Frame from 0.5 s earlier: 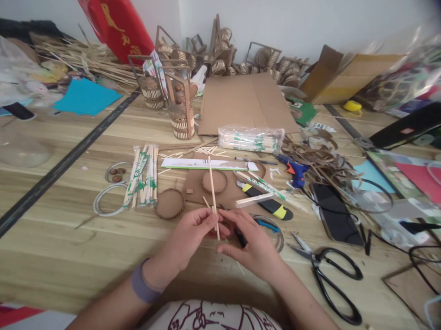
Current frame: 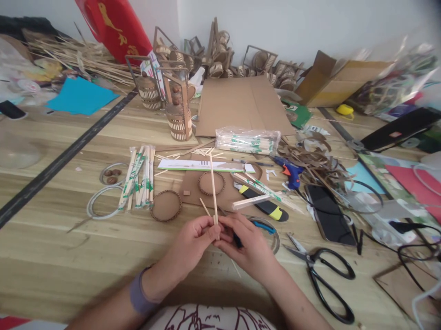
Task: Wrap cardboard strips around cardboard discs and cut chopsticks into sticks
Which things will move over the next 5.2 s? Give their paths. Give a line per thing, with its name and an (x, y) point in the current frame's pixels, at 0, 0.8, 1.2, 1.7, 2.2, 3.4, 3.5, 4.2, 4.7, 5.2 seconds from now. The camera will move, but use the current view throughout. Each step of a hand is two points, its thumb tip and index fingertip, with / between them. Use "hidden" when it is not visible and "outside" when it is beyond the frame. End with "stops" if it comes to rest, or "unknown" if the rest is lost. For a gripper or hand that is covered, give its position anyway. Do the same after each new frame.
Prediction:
blue-handled pliers: (238, 239) (238, 239) (237, 231) (259, 241) (231, 240) (231, 271) (230, 271) (230, 268) (237, 267) (231, 270)
wooden chopstick: (214, 197) (206, 195) (211, 196) (210, 197) (219, 206) (237, 233) stops
left hand: (226, 225)/(228, 235) (219, 219)/(219, 228) (221, 223)/(222, 232) (221, 224)/(221, 233) (231, 235)/(224, 246) (240, 263)/(235, 278) (240, 263)/(235, 280) (240, 263)/(235, 279) (241, 265)/(234, 282) (237, 258)/(238, 273)
right hand: (216, 238)/(213, 222) (244, 251)/(246, 220) (249, 245)/(239, 220) (253, 245)/(251, 227) (225, 245)/(231, 228) (264, 301)/(245, 285) (264, 301)/(245, 285) (265, 299)/(248, 284) (259, 294)/(253, 288) (260, 297)/(248, 285)

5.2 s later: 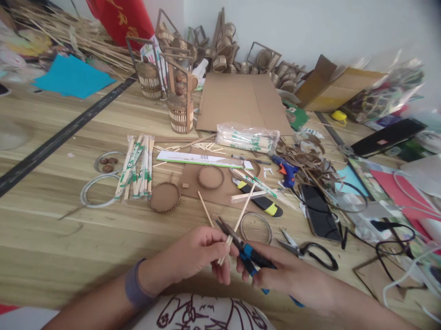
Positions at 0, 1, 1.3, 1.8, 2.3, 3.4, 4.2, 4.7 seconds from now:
blue-handled pliers: (247, 253) (245, 253) (250, 247) (235, 223) (229, 220) (240, 233) (238, 232) (227, 230)
wooden chopstick: (238, 224) (242, 222) (234, 197) (254, 208) (250, 209) (249, 217) (223, 204) (220, 199)
left hand: (237, 248)/(236, 262) (234, 247)/(230, 264) (221, 224)/(224, 238) (216, 226)/(221, 229) (209, 224)/(210, 229) (226, 220)/(225, 236) (227, 219)/(223, 234) (223, 218)/(223, 229)
right hand: (257, 283)/(245, 273) (250, 279)/(241, 269) (249, 263)/(241, 255) (237, 225)/(227, 219) (233, 226)/(226, 222) (231, 234)/(223, 203) (225, 229)/(224, 198) (219, 230)/(220, 202)

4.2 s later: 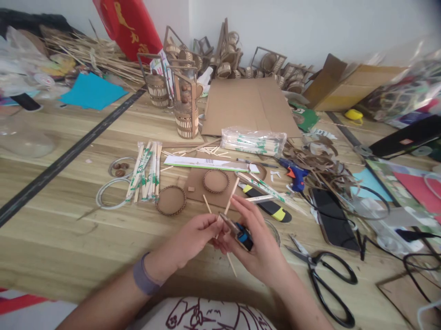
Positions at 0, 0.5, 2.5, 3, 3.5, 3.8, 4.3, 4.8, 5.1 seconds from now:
blue-handled pliers: (242, 237) (231, 234) (245, 251) (244, 248) (245, 252) (245, 252) (246, 253) (250, 252) (242, 258)
wooden chopstick: (227, 208) (225, 202) (240, 227) (240, 226) (241, 229) (242, 230) (244, 228) (224, 200) (235, 212)
left hand: (231, 223)/(228, 238) (227, 222)/(227, 233) (240, 241)/(234, 258) (239, 238)/(232, 254) (239, 238)/(235, 257) (238, 239)/(234, 258) (238, 239)/(234, 258) (223, 215)/(222, 233) (235, 231)/(231, 249)
right hand: (229, 233)/(227, 201) (224, 234)/(223, 206) (235, 259)/(233, 264) (233, 254)/(231, 257) (234, 261)/(237, 263) (239, 263)/(239, 262) (234, 255)/(240, 263) (235, 255)/(233, 249) (229, 269)/(231, 263)

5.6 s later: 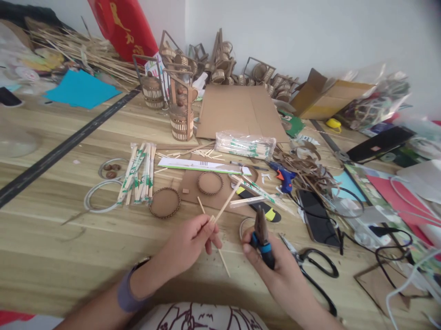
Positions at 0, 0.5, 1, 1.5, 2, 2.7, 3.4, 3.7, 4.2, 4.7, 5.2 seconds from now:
blue-handled pliers: (263, 242) (231, 222) (228, 224) (245, 230) (233, 236) (225, 236) (252, 257) (250, 261) (240, 253) stops
wooden chopstick: (224, 207) (240, 207) (242, 219) (225, 238) (218, 246) (223, 212) (223, 221) (228, 226) (232, 233) stops
left hand: (217, 220)/(217, 239) (211, 228)/(217, 227) (207, 231)/(209, 232) (226, 222)/(219, 240) (231, 234)/(224, 251) (230, 231)/(225, 236) (228, 226)/(225, 243) (231, 233)/(228, 248) (234, 241)/(227, 258) stops
right hand: (241, 243)/(243, 247) (232, 224)/(223, 216) (232, 228)/(228, 226) (231, 229)/(230, 229) (228, 242)/(216, 212) (214, 242)/(217, 211) (245, 269)/(240, 266) (245, 276)/(239, 272) (236, 269)/(231, 267) (235, 268)/(229, 266) (238, 272)/(232, 269)

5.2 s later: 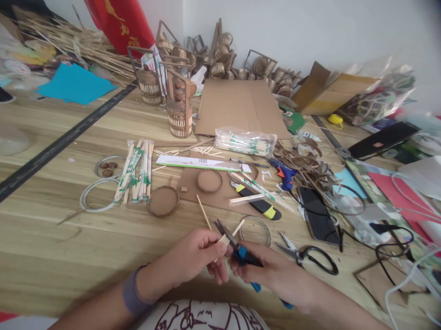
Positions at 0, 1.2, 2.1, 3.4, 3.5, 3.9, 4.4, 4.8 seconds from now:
blue-handled pliers: (240, 254) (240, 254) (267, 233) (224, 233) (225, 230) (226, 232) (227, 231) (233, 228)
wooden chopstick: (233, 234) (234, 233) (227, 224) (214, 242) (213, 244) (213, 244) (213, 238) (215, 231)
left hand: (234, 242)/(226, 261) (232, 239)/(228, 257) (218, 231)/(217, 245) (229, 233)/(222, 248) (229, 233)/(223, 250) (229, 235)/(223, 252) (226, 230)/(216, 244) (227, 226)/(218, 242)
right hand: (238, 273)/(232, 269) (235, 272)/(231, 265) (258, 233)/(252, 226) (224, 238)/(222, 237) (223, 238)/(220, 229) (222, 240)/(215, 226) (218, 240)/(214, 221) (222, 231)/(222, 216)

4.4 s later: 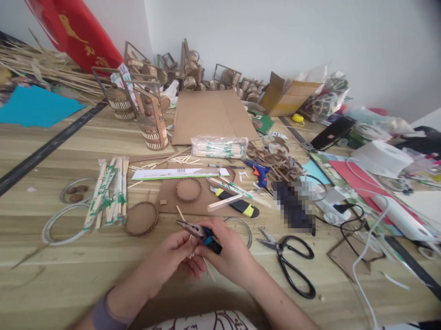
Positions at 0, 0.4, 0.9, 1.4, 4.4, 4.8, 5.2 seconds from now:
blue-handled pliers: (206, 237) (212, 233) (210, 236) (208, 236) (213, 236) (213, 236) (217, 235)
wooden chopstick: (192, 247) (194, 240) (199, 242) (203, 244) hidden hidden hidden
left hand: (201, 237)/(197, 252) (201, 232)/(199, 250) (208, 240)/(200, 259) (207, 245)/(201, 266) (189, 277)/(200, 262) (211, 251)/(214, 246) (210, 257)/(206, 259)
right hand: (199, 248)/(192, 230) (201, 238)/(199, 223) (207, 240)/(207, 230) (210, 235)/(207, 230) outside/(127, 313) (199, 263)/(190, 251) (222, 260)/(218, 225)

